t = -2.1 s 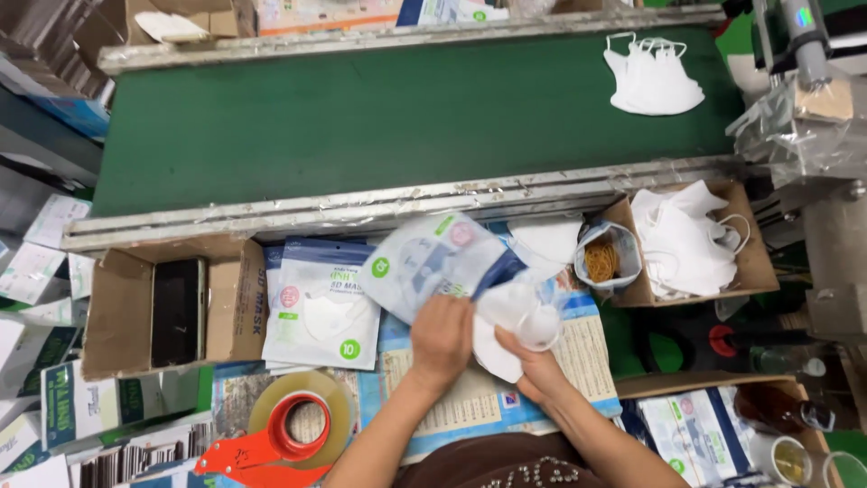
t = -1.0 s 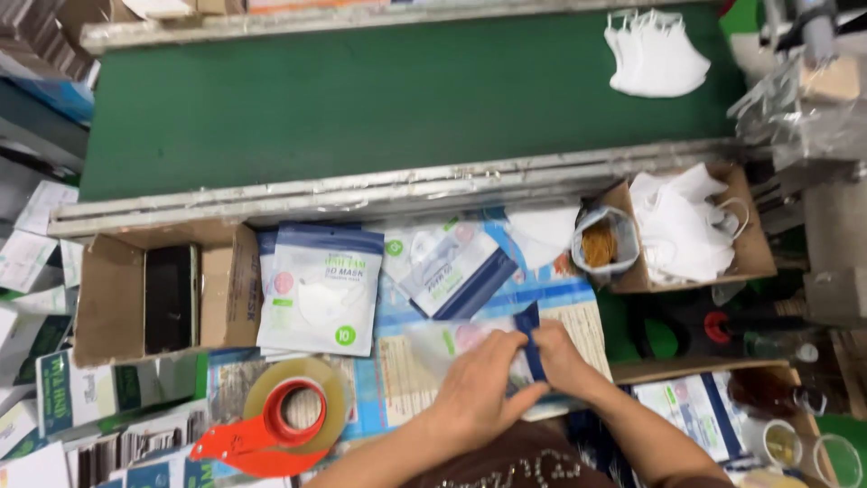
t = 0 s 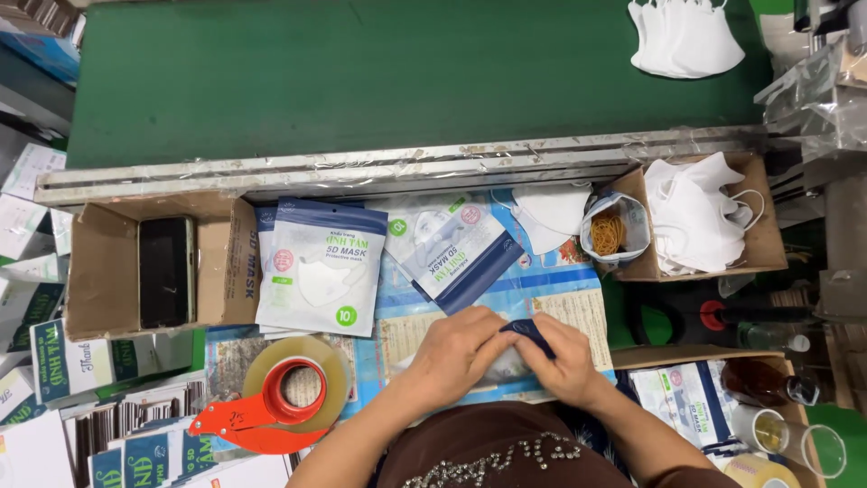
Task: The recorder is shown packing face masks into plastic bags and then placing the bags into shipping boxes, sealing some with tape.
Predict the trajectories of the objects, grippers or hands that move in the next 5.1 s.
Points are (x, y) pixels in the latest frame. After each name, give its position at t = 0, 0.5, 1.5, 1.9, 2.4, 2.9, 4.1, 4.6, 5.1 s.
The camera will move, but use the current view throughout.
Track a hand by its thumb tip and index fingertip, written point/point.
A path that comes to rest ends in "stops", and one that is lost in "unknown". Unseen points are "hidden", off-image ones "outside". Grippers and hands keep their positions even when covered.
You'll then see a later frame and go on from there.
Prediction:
blue and white plastic mask bag: (494, 359) (471, 359) (311, 273) (300, 269) (299, 278) stops
stack of white face masks: (684, 39) (684, 39) (684, 39) (684, 39) (684, 39) (569, 19) (455, 366) (491, 405) (566, 293)
left hand: (512, 344)/(508, 338) (476, 321)/(468, 314) (372, 280)/(336, 240) (365, 281)/(320, 232) (442, 326)/(417, 280) (429, 340)/(408, 304) (455, 403)/(454, 361) (461, 408)/(475, 376) (469, 295)/(473, 282)
right hand: (517, 346)/(513, 336) (522, 372)/(517, 360) (472, 379)/(470, 367) (483, 376)/(482, 365) (423, 180)/(438, 107) (564, 70)/(566, 39) (474, 391)/(473, 344) (483, 396)/(468, 348) (527, 308)/(518, 292)

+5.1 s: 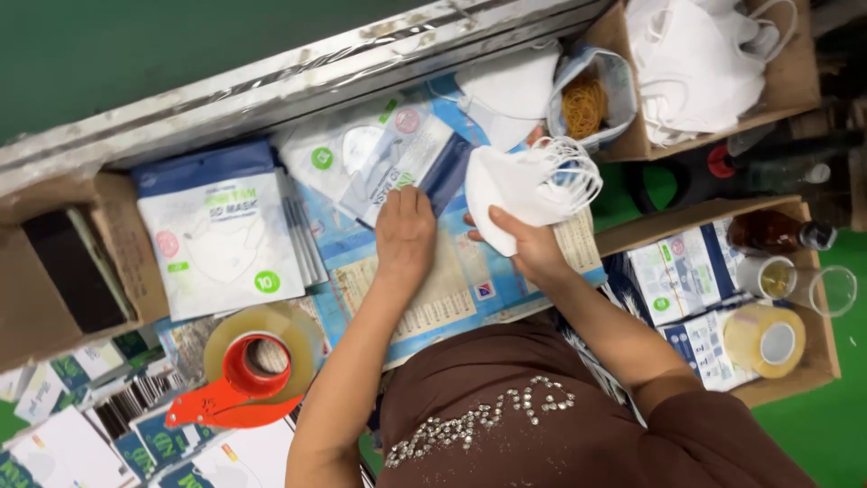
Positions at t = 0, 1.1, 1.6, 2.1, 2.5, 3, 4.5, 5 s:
stack of white face masks: (526, 190) (501, 227) hidden hidden hidden hidden hidden hidden
blue and white plastic mask bag: (386, 163) (393, 195) (412, 297) (404, 308) (403, 324) (354, 330) (172, 303) (172, 303)
white and teal printed cardboard box: (237, 464) (237, 464) (237, 464) (237, 464) (237, 464) (237, 464) outside outside
left hand: (421, 212)/(422, 195) (435, 240)/(434, 233) (473, 314)/(462, 295) (417, 316)/(402, 284) (404, 315)/(395, 311) (309, 286)/(297, 294) outside outside
right hand: (491, 208)/(481, 189) (468, 244)/(454, 235) (473, 301)/(455, 269) (462, 302)/(443, 294) (455, 307)/(446, 300) (449, 302)/(451, 299) (356, 481)/(339, 452) outside/(294, 459)

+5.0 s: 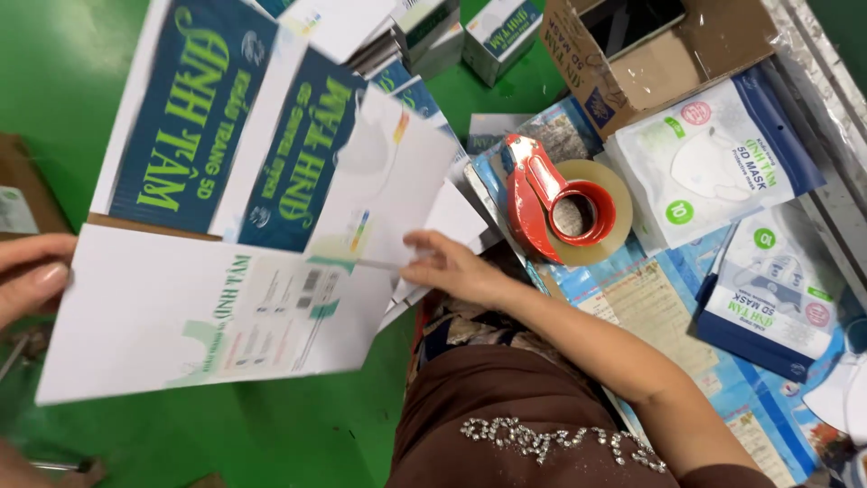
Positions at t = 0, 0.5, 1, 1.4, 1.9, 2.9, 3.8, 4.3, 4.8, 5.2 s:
white and teal printed cardboard box: (251, 224) (485, 291) (423, 290) (364, 265) (336, 266) (356, 221) (388, 327) (388, 327) (373, 244) (372, 241)
red tape dispenser with tape roll: (562, 206) (562, 206) (562, 206) (562, 206) (562, 206) (575, 214) (487, 241) (442, 284) (331, 270) (360, 263)
left hand: (82, 273)/(102, 250) (426, 321)/(430, 270) (233, 266)/(166, 220) (318, 305)/(320, 213) (324, 250)/(297, 210) (272, 132)/(244, 139) (237, 106)/(344, 150) (191, 88)/(209, 94) (273, 186)/(282, 174) (277, 214)/(288, 192)
right hand: (410, 273)/(407, 242) (491, 200)/(507, 91) (541, 207)/(520, 91) (513, 205)/(462, 121) (394, 290)/(372, 237) (553, 255)/(578, 216) (600, 284)/(552, 220) (543, 334)/(500, 232) (324, 245)/(331, 150) (359, 252)/(363, 155)

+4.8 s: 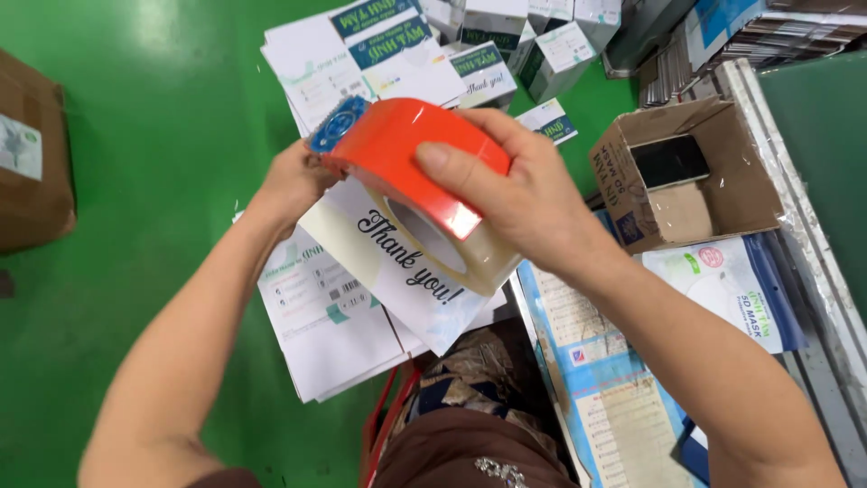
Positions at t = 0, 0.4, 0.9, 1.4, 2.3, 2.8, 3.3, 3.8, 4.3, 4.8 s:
white and teal printed cardboard box: (400, 244) (401, 240) (408, 208) (362, 229) (340, 245) (370, 188) stops
red tape dispenser with tape roll: (420, 183) (435, 192) (569, 313) (573, 286) (591, 279) stops
stack of white face masks: hidden hidden hidden hidden hidden hidden outside outside (713, 466) (660, 448)
left hand: (341, 171)/(349, 166) (345, 185)/(355, 174) (356, 182)/(366, 170) (330, 182)/(327, 191) (170, 205)/(207, 185) (338, 240)/(331, 215) (455, 335)/(461, 321) (582, 380)/(592, 369) (644, 458)/(652, 441) (591, 454)/(622, 442)
right hand: (432, 153)/(433, 121) (444, 173)/(445, 139) (537, 370)/(534, 309) (512, 333)/(533, 286) (423, 358)/(381, 330) (519, 321)/(531, 272) (820, 341)/outside outside outside/(699, 465) (600, 468)/(637, 456)

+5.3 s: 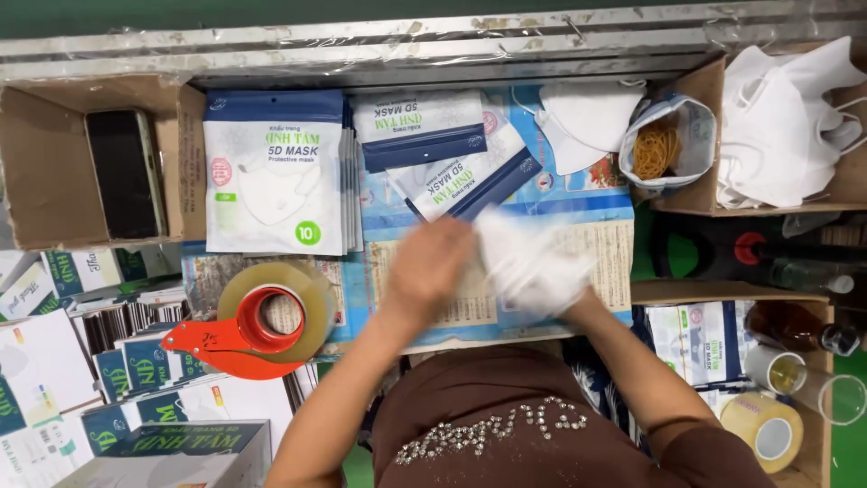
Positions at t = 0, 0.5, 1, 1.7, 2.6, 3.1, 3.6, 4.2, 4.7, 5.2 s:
stack of white face masks: (532, 267) (549, 219) (546, 221) (563, 215) hidden hidden hidden hidden hidden hidden
blue and white plastic mask bag: (420, 130) (414, 130) (426, 132) (476, 163) (511, 293) (547, 335) (538, 315) (531, 329) (531, 324) (526, 317)
left hand: (458, 253)/(470, 230) (412, 152)/(411, 151) (442, 162)/(440, 158) (500, 234)/(508, 218) (577, 324)/(579, 305) (559, 321)/(556, 301) (537, 296)/(529, 289) (540, 327)/(550, 309) (536, 323)/(544, 305) (529, 308)/(522, 299)
right hand: (510, 281)/(503, 259) (513, 236)/(504, 217) (510, 239)/(504, 218) (516, 231)/(512, 204) (542, 294)/(535, 270) (577, 312)/(583, 283) (561, 315)/(563, 303) (543, 326)/(542, 302) (537, 326)/(537, 302) (549, 323)/(547, 312)

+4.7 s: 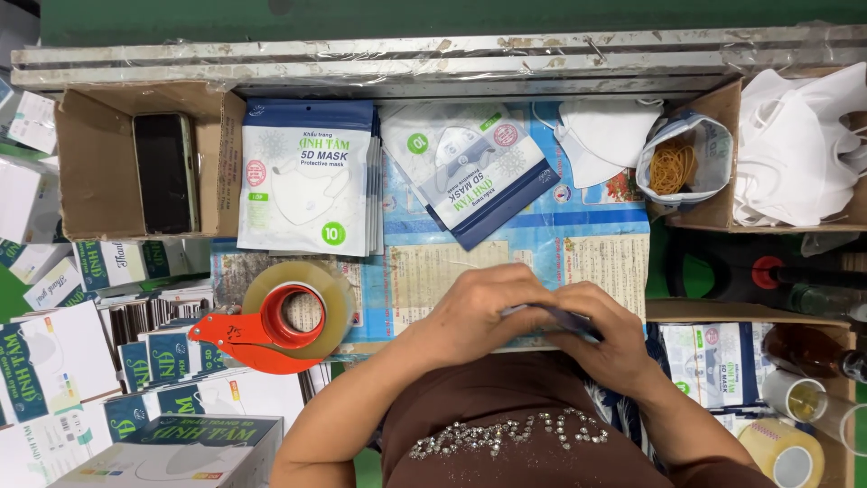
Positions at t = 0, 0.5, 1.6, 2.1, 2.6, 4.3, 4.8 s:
blue and white plastic mask bag: (545, 323) (539, 315) (291, 153) (317, 191) (583, 307) hidden hidden
stack of filled mask bags: (312, 179) (312, 179) (302, 157) (313, 186) (562, 283) hidden hidden
left hand: (549, 323)/(558, 306) (543, 308)/(536, 298) (274, 176)/(244, 152) (314, 231)/(263, 191) (489, 314)/(447, 266) outside/(121, 480) unknown
right hand: (550, 331)/(551, 306) (562, 328)/(561, 317) (353, 190)/(371, 157) (376, 242)/(392, 177) (588, 273)/(567, 250) (430, 313)/(418, 302) (485, 13)/outside

